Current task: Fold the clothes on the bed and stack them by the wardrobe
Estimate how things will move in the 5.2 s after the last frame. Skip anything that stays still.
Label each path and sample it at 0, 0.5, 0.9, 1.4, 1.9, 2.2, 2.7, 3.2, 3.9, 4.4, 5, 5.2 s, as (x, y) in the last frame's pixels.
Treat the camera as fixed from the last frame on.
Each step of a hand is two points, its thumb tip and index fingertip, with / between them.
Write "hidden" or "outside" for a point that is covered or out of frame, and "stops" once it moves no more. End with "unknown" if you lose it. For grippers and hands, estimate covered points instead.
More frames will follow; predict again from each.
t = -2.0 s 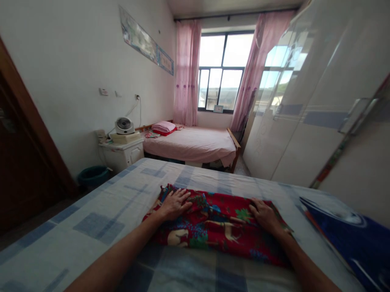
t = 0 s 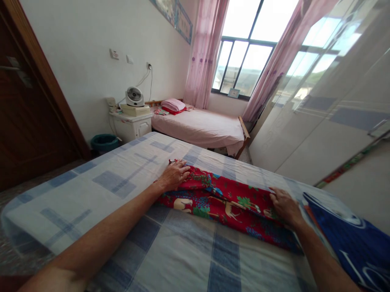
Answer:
red and blue patterned shirt: (224, 201) (222, 200) (220, 199) (217, 199) (221, 199) (224, 201) (254, 203) (260, 216) (254, 213) (256, 211) (255, 194) (232, 207)
left hand: (189, 173)/(191, 169) (194, 188)/(197, 175) (192, 185)/(193, 173) (171, 174)/(161, 179) (179, 183)/(171, 185) (178, 181)/(177, 179) (268, 171)/(262, 170) (248, 214)/(250, 199) (228, 181)/(232, 175) (236, 180)/(231, 182) (226, 177)/(218, 180) (206, 202)/(198, 203)
right hand: (272, 194)/(269, 189) (268, 188)/(266, 187) (260, 205)/(260, 196) (266, 207)/(266, 202) (257, 199)/(260, 189) (219, 203)/(217, 191) (284, 200)/(267, 197) (283, 210)/(276, 205) (281, 219)/(280, 218) (282, 217)/(278, 216) (276, 180)/(271, 177) (257, 182)/(256, 176)

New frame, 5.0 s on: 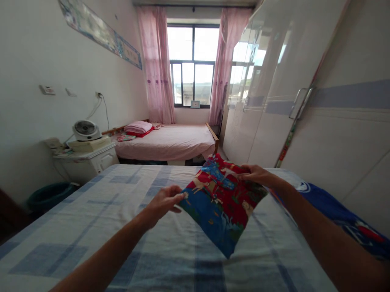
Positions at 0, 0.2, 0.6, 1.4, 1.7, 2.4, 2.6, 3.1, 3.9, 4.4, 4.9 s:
red and blue patterned shirt: (222, 200) (205, 222) (205, 221) (206, 226) (207, 221) (204, 224) (204, 220) (209, 229) (211, 238) (213, 232) (214, 234)
left hand: (188, 196)/(184, 199) (176, 231)/(171, 235) (178, 223)/(179, 223) (194, 212)/(194, 199) (195, 219)/(191, 202) (191, 258)/(206, 243) (193, 241)/(204, 233) (212, 266)/(215, 255) (220, 195)/(222, 190) (219, 197)/(222, 196) (213, 192)/(214, 195)
right hand: (236, 179)/(234, 176) (224, 184)/(224, 178) (233, 197)/(236, 203) (208, 197)/(207, 186) (216, 197)/(217, 190) (237, 248)/(236, 253) (220, 291)/outside (219, 249)/(216, 246) (235, 196)/(232, 192) (230, 198)/(230, 198) (233, 198)/(230, 197)

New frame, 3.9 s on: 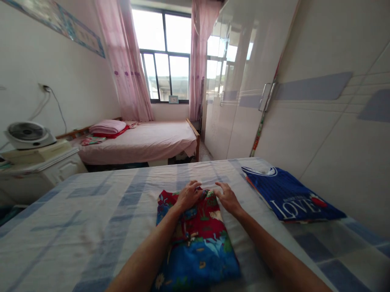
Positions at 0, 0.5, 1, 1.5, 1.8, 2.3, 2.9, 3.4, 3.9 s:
red and blue patterned shirt: (195, 235) (197, 229) (198, 230) (195, 227) (191, 230) (189, 224) (197, 238) (278, 152) (286, 188)
left hand: (201, 190)/(203, 185) (201, 192)/(204, 191) (195, 189)/(196, 192) (197, 188)/(197, 189) (209, 250)/(214, 227) (184, 247)/(194, 231) (166, 249)/(180, 235) (175, 234)/(184, 230) (177, 234)/(184, 234)
right hand: (215, 189)/(213, 185) (212, 191)/(211, 192) (214, 191)/(211, 191) (205, 197)/(205, 187) (208, 193)/(207, 186) (228, 253)/(230, 272) (210, 239)/(213, 225) (294, 145)/(287, 140) (307, 198)/(310, 197)

